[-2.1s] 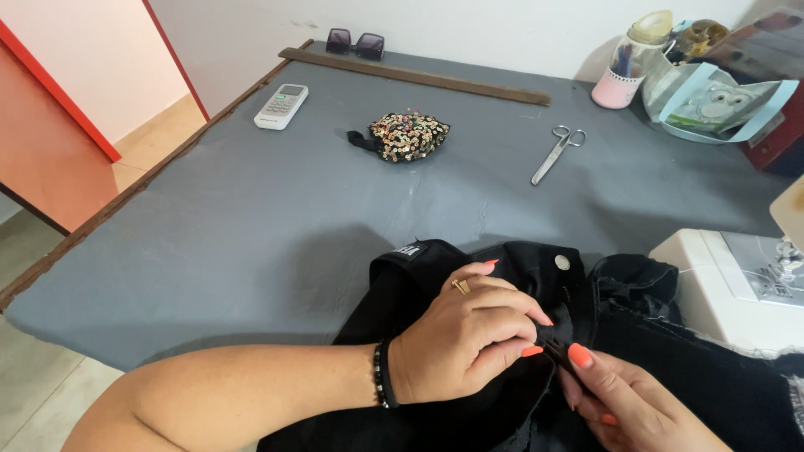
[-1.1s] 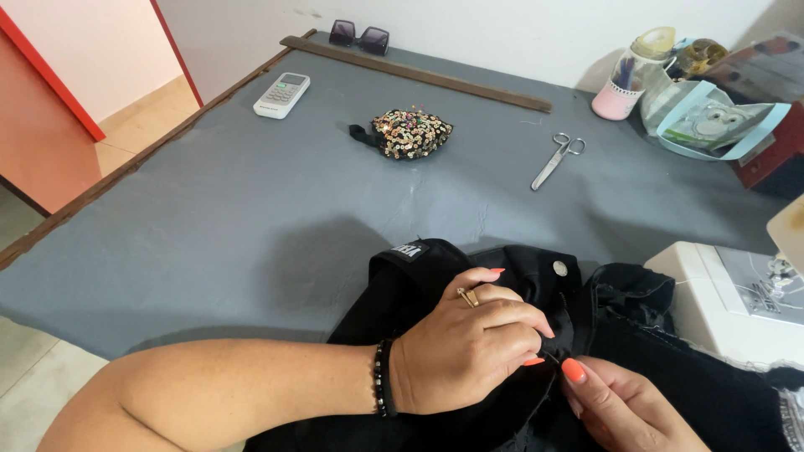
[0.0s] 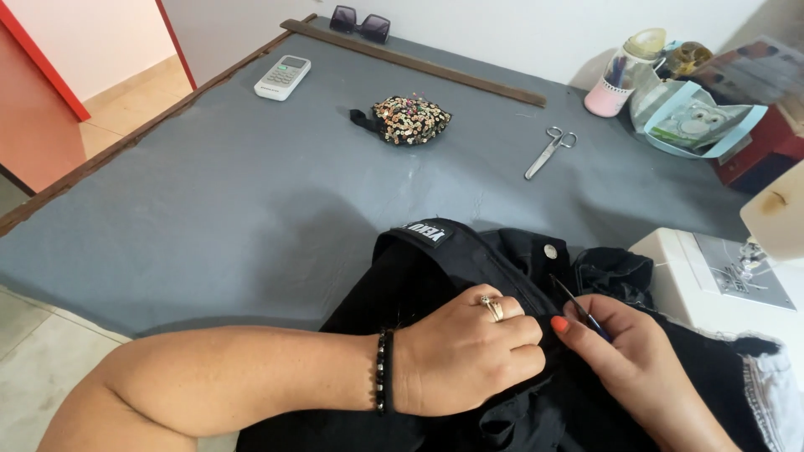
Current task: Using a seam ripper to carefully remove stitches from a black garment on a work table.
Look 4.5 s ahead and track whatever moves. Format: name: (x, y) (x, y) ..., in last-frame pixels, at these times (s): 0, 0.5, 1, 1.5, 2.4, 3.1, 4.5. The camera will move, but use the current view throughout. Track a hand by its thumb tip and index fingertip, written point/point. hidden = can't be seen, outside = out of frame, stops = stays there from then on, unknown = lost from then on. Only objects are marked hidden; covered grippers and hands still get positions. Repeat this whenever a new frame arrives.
black denim garment: (528, 383) (511, 350) (518, 299) (495, 308) (490, 340) (480, 372) (489, 355)
blue-handled thread snips: (585, 315) (636, 293) (703, 323) (659, 295) (635, 311) (626, 317) (605, 303)
left hand: (509, 341)/(508, 364) (425, 385)/(446, 254) (483, 46)/(531, 76) (459, 165)/(470, 146) (547, 291)/(545, 274) (556, 319)/(526, 301) (555, 319)/(550, 323)
right hand: (557, 321)/(569, 339) (608, 304)/(607, 304) (654, 326)/(669, 327) (624, 290)/(619, 284) (594, 317)/(599, 300) (574, 322)/(589, 308) (566, 310)/(571, 296)

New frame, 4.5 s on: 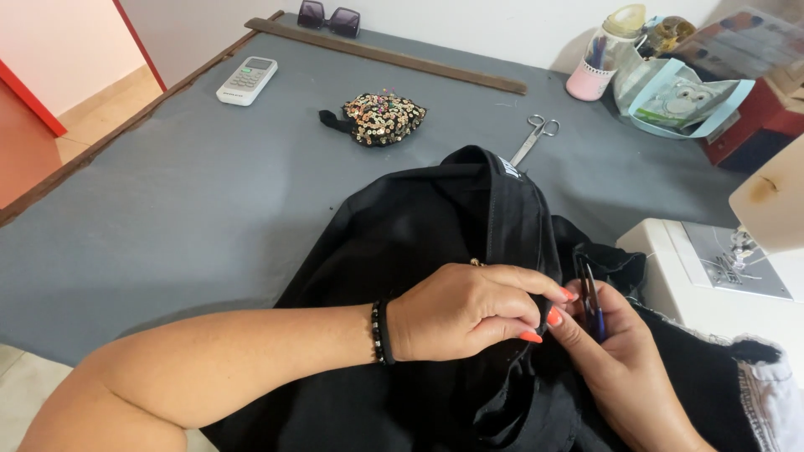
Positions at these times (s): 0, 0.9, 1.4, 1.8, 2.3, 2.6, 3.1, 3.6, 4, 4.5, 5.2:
black denim garment: (471, 370) (455, 356) (453, 363) (454, 371) (455, 360) (453, 358) (454, 363) stops
blue-handled thread snips: (592, 305) (566, 334) (565, 337) (557, 342) (561, 323) (564, 329) (555, 331) (560, 333) (560, 331) (558, 326) (555, 316)
left hand: (536, 332)/(531, 336) (526, 305)/(526, 305) (520, 300)/(523, 310) (516, 303)/(517, 318) (522, 315)/(517, 321) (523, 309)/(523, 308) (525, 309)/(528, 306) (525, 308)/(521, 308) (524, 305)/(527, 301) (522, 302)/(529, 301) (525, 303)/(501, 315)
right hand: (551, 315)/(556, 299) (577, 325)/(570, 381) (575, 327)/(574, 382) (566, 336)/(570, 372) (571, 323)/(576, 370) (579, 326)/(572, 375) (568, 325)/(562, 371) (573, 326)/(563, 373) (575, 327)/(567, 374) (573, 323)/(562, 370) (570, 314)/(557, 359)

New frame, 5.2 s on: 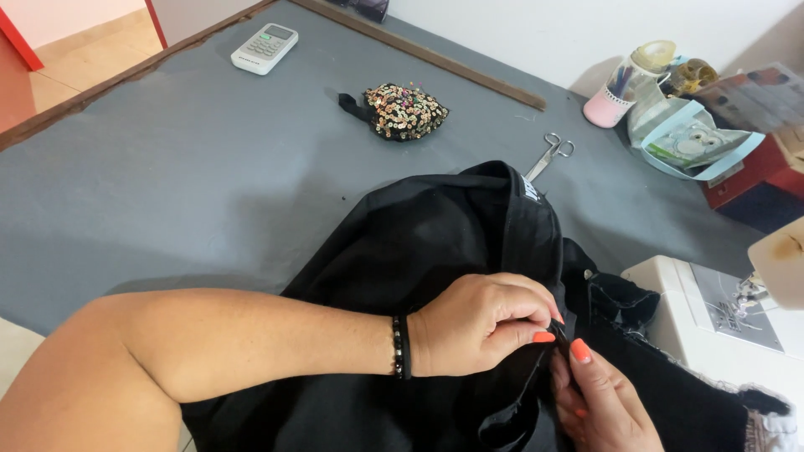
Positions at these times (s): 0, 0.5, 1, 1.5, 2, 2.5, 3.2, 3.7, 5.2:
black denim garment: (465, 383) (468, 374) (466, 371) (467, 377) (466, 375) (466, 375) (467, 379) (468, 378) (487, 378)
blue-handled thread snips: (562, 342) (563, 344) (564, 344) (575, 348) (563, 342) (565, 343) (558, 341) (559, 340) (593, 349)
left hand: (547, 330)/(520, 338) (548, 331)/(542, 331) (548, 326)/(543, 329) (550, 318)/(537, 327) (545, 319)/(533, 324) (546, 318)/(534, 324) (543, 325)/(523, 331) (545, 331)/(553, 330) (565, 353)/(513, 325)
right hand: (577, 342)/(558, 384) (580, 349)/(547, 385) (579, 348)/(554, 392) (590, 341)/(557, 384) (579, 345)/(548, 381) (580, 346)/(553, 390) (573, 344)/(558, 391) (571, 345)/(577, 399) (560, 341)/(556, 336)

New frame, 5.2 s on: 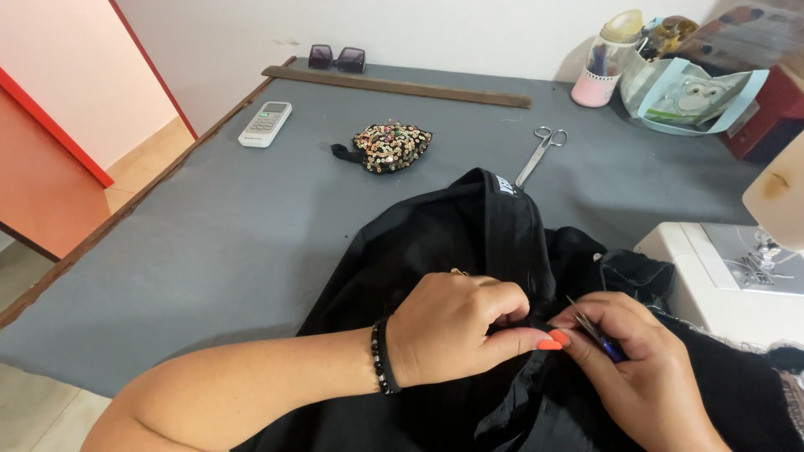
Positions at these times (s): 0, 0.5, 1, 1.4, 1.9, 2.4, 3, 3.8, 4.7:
black denim garment: (490, 383) (497, 384) (499, 383) (499, 370) (497, 362) (494, 366) stops
blue-handled thread snips: (598, 335) (599, 323) (600, 310) (625, 321) (549, 350) (545, 350) (543, 353) (546, 351) (550, 351)
left hand: (550, 344)/(502, 326) (531, 336)/(516, 340) (542, 346)/(538, 348) (523, 334)/(522, 336) (516, 324)/(520, 331) (521, 332)/(519, 329) (520, 334)/(516, 330) (517, 321)/(514, 335) (521, 334)/(521, 336)
right hand: (563, 333)/(559, 329) (562, 323)/(568, 320) (558, 319)/(556, 305) (592, 322)/(580, 307) (566, 346)/(544, 401) (562, 352)/(547, 400) (559, 358)/(549, 402) (559, 349)/(560, 399) (565, 355)/(569, 403)

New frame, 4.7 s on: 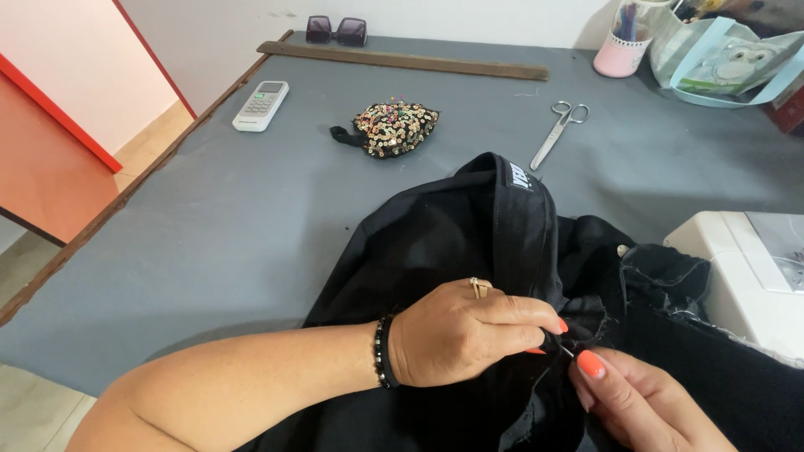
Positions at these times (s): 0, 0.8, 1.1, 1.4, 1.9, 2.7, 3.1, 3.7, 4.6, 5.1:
black denim garment: (509, 377) (509, 379) (516, 393) (517, 399) (520, 400) (514, 382) (511, 402) (514, 400) (516, 388) (517, 390)
blue-handled thread snips: (569, 353) (563, 356) (562, 358) (561, 360) (561, 358) (627, 351) (615, 344) (616, 345) (619, 337) (612, 335)
left hand: (539, 340)/(539, 342) (539, 340)/(534, 342) (539, 334)/(528, 347) (541, 343)/(530, 353) (535, 346)/(519, 356) (534, 335)/(531, 332) (560, 376)/(527, 351) (539, 342)/(524, 342) (541, 349)/(538, 347) (538, 350)/(536, 347)
right hand: (586, 358)/(590, 409) (577, 359)/(585, 414) (573, 357)/(584, 415) (571, 364)/(599, 414) (568, 358)/(589, 415) (582, 345)/(583, 363) (566, 344)/(579, 369) (562, 359)/(579, 359) (576, 338)/(577, 347) (573, 338)/(582, 353)

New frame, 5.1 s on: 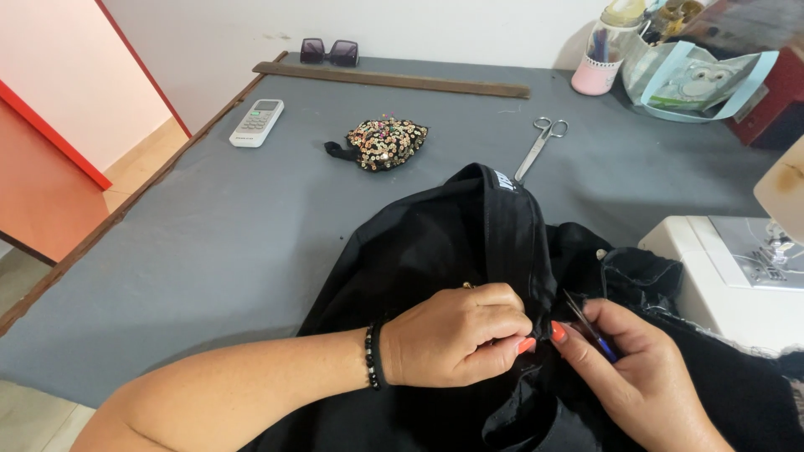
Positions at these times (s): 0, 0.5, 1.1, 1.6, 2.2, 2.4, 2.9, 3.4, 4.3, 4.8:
blue-handled thread snips: (592, 330) (588, 334) (596, 337) (594, 321) (558, 350) (553, 346) (545, 351) (546, 354) (541, 355) (538, 356)
right hand: (556, 335)/(565, 349) (554, 337)/(563, 351) (554, 343)/(554, 346) (558, 327)/(544, 323) (573, 340)/(558, 405) (570, 343)/(579, 403) (560, 357)/(559, 403) (557, 358)/(589, 407) (556, 361)/(578, 409) (554, 360)/(576, 413)

